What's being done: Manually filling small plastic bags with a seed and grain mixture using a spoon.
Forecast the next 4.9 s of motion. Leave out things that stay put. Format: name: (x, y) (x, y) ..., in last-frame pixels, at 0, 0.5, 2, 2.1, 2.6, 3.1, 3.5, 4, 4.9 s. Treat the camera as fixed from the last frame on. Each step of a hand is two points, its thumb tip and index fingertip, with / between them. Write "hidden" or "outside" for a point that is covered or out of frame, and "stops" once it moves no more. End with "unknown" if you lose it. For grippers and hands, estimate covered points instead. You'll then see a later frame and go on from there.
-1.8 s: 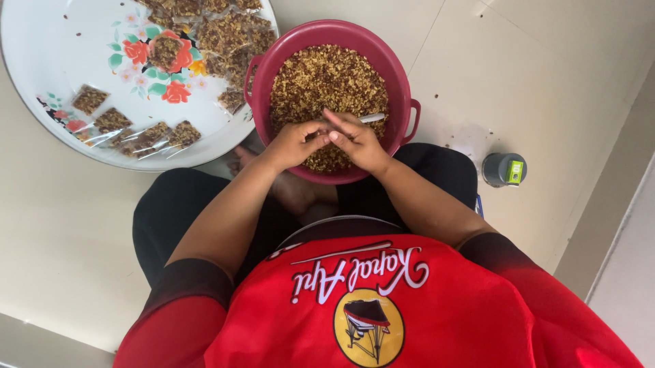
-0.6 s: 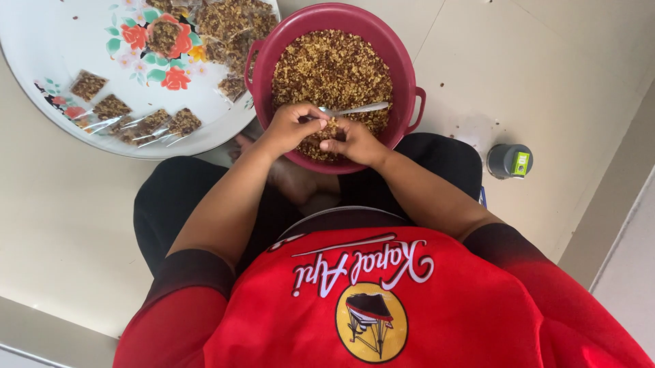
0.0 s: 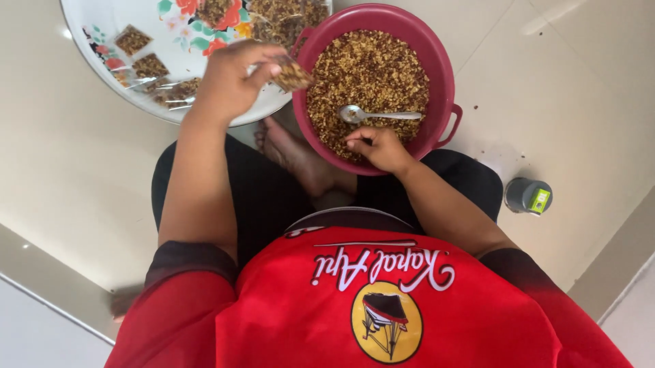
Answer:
small clear plastic bag of grain mix: (291, 75) (217, 96) (226, 98) stops
small clear plastic bag: hidden hidden hidden hidden hidden hidden hidden (397, 99) (372, 134)
left hand: (277, 70)/(281, 49) (215, 90)/(217, 89) (241, 118)/(228, 99) (240, 118)/(228, 99) (242, 119)/(231, 101) (240, 110)/(228, 92) (234, 97)/(224, 80) (367, 89)/(368, 75) (354, 115)/(355, 109)
right hand: (351, 146)/(347, 141) (354, 140)/(350, 135) (485, 191)/(487, 173) (487, 187)/(489, 171) (480, 179)/(483, 172) (487, 184)/(482, 182) (523, 164)/(524, 151) (399, 102)/(407, 94) (390, 110)/(372, 109)

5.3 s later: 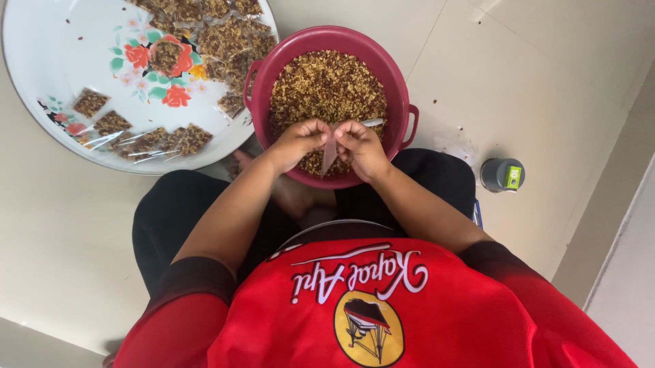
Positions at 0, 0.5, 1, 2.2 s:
small clear plastic bag: (330, 151) (328, 148) (319, 161) (324, 146)
left hand: (326, 137)/(328, 133) (327, 125)/(337, 133) (335, 171)/(342, 151) (335, 155)/(334, 138)
right hand: (336, 131)/(337, 133) (334, 145)/(342, 144) (334, 149)/(329, 155) (331, 154)/(325, 143)

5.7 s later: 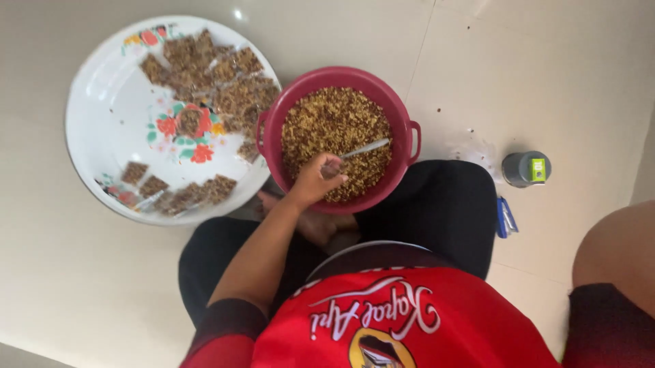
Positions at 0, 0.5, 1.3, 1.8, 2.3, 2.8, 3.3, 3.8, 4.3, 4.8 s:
metal spoon: (358, 151) (358, 151) (363, 156) (369, 148) (377, 153) (404, 131) (400, 132) (393, 137) (386, 132) (372, 156)
left hand: (347, 181)/(341, 166) (351, 183)/(345, 167) (351, 180)/(343, 166) (352, 174)/(343, 161) (353, 168)/(342, 156) (355, 173)/(344, 157) (359, 176)/(346, 152) (358, 175)/(347, 152) (353, 170)/(341, 149) (352, 170)/(337, 148)

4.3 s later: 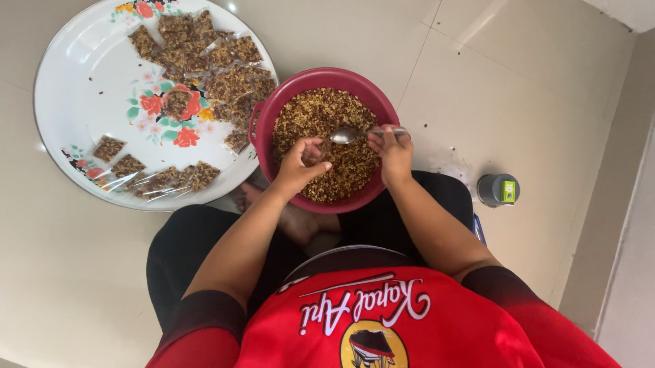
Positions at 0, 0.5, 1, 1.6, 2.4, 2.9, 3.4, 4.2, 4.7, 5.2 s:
metal spoon: (366, 134) (350, 156) (381, 131) (370, 132) (373, 128) (352, 149) (374, 133) (373, 131) (369, 152) (373, 154)
left hand: (330, 166)/(321, 145) (329, 165)/(317, 143) (332, 169)/(322, 146) (335, 174)/(325, 148) (329, 173)/(329, 157) (325, 168)/(326, 151) (327, 167)/(324, 149) (329, 173)/(325, 160) (328, 160)/(323, 148) (328, 167)/(324, 157)
right hand: (390, 125)/(383, 125) (362, 145)/(357, 147) (410, 117)/(402, 117) (394, 116)/(385, 116) (400, 119)/(386, 122) (366, 134)/(359, 141) (400, 118)/(392, 121) (395, 124)/(394, 120) (390, 149)/(390, 145) (327, 158)/(328, 155)

